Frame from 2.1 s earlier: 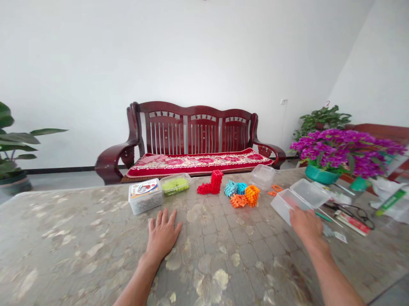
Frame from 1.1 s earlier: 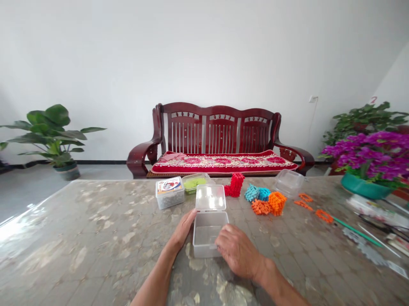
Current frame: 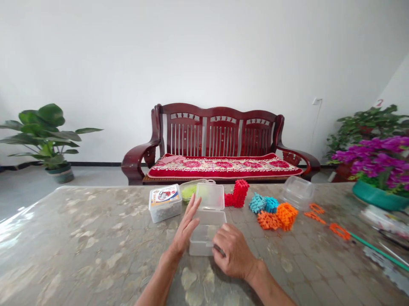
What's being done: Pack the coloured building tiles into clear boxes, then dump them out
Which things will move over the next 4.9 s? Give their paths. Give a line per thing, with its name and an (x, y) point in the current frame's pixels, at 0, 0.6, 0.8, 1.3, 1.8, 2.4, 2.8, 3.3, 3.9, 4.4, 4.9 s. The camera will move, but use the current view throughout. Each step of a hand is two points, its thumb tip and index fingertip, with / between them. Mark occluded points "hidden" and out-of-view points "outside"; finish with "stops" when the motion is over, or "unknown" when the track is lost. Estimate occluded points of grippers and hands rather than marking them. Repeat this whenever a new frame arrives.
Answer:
red building tile: hidden hidden hidden (242, 184) (226, 199) (209, 233) stops
red building tile: hidden hidden hidden hidden hidden hidden hidden (243, 183) (204, 226) (201, 232) (201, 232)
right hand: (217, 247)/(217, 251) (242, 192)/(241, 177) (243, 190)/(239, 174) (243, 190)/(238, 175) (226, 209)/(221, 191) (213, 219)/(208, 210) (246, 191)/(243, 176) (241, 189)/(239, 176) (203, 241)/(197, 222) (241, 190)/(240, 178) (244, 191)/(241, 178)

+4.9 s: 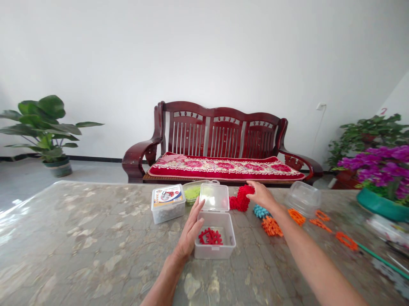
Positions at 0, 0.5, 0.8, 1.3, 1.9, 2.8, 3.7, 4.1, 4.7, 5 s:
red building tile: (247, 190) (223, 224) (218, 239) (218, 239) (218, 239) (218, 239) (218, 239) hidden hidden hidden
red building tile: hidden hidden hidden (246, 191) (243, 194) (207, 237) (207, 237) (207, 237) hidden hidden
red building tile: hidden hidden hidden hidden hidden hidden (244, 191) (217, 225) (208, 234) (208, 234)
right hand: (248, 194)/(246, 181) (225, 240)/(213, 216) (227, 232)/(218, 216) (248, 194)/(247, 181) (243, 200)/(239, 185) (237, 199)/(230, 194) (243, 195)/(240, 181) (218, 233)/(208, 217) (236, 198)/(231, 193) (244, 197)/(242, 184)

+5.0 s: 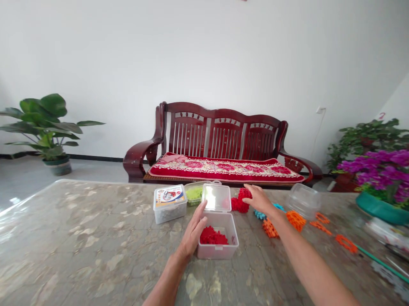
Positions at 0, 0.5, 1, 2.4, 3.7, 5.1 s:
red building tile: (245, 192) (246, 193) (224, 224) (219, 234) (219, 234) hidden
red building tile: hidden hidden (245, 195) (246, 195) (212, 234) hidden
red building tile: hidden hidden hidden hidden (245, 197) (227, 215)
right hand: (245, 199)/(243, 185) (245, 198)/(243, 183) (223, 242)/(214, 215) (243, 199)/(242, 186) (244, 202)/(241, 190) (223, 231)/(217, 207)

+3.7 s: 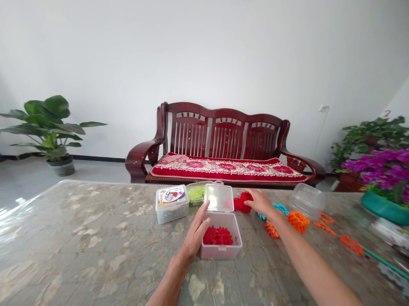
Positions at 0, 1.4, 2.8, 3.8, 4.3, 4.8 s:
red building tile: (247, 196) (230, 215) (219, 234) hidden hidden hidden
red building tile: hidden (247, 198) (243, 196) (221, 233) stops
red building tile: hidden hidden hidden (246, 199) (247, 199) (232, 211)
right hand: (246, 201)/(243, 190) (226, 231)/(219, 207) (241, 204)/(238, 187) (249, 203)/(244, 190) (248, 205)/(243, 193) (233, 223)/(225, 203)

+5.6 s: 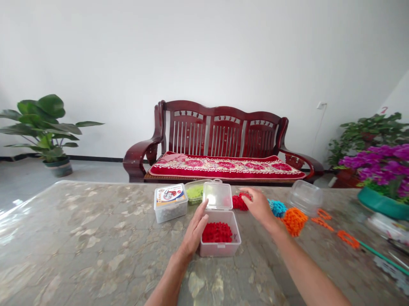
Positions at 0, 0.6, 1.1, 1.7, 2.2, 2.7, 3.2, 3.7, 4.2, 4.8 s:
red building tile: (243, 197) (245, 198) (229, 211) (219, 230) (219, 230) (219, 230) hidden hidden hidden hidden
red building tile: hidden hidden hidden (243, 198) (244, 198) (237, 198) (215, 231) stops
right hand: (244, 196)/(239, 190) (245, 203)/(243, 191) (230, 224)/(222, 203) (246, 201)/(242, 192) (245, 202)/(242, 192) (236, 207)/(232, 189) (221, 235)/(208, 219) (242, 204)/(241, 192) (244, 204)/(241, 190) (232, 216)/(226, 195)

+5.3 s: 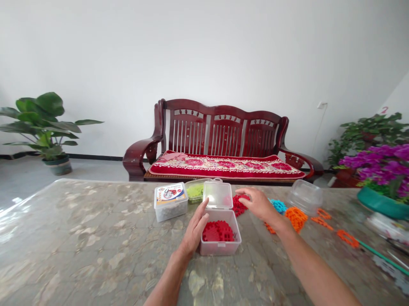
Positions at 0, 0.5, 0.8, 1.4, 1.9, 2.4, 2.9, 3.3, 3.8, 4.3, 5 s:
red building tile: (240, 200) (241, 200) (243, 199) (221, 225) stops
red building tile: (239, 211) (239, 211) (239, 211) (239, 211) (236, 214) (239, 220) (238, 221) (254, 212) (235, 207) (237, 230) (237, 210)
right hand: (241, 200)/(234, 193) (246, 205)/(240, 192) (246, 204)/(241, 189) (235, 216)/(224, 205) (242, 220)/(233, 211) (240, 224)/(236, 213) (235, 223)/(234, 220) (247, 209)/(248, 208) (240, 212)/(241, 211) (244, 217)/(240, 213) (241, 215)/(238, 212)

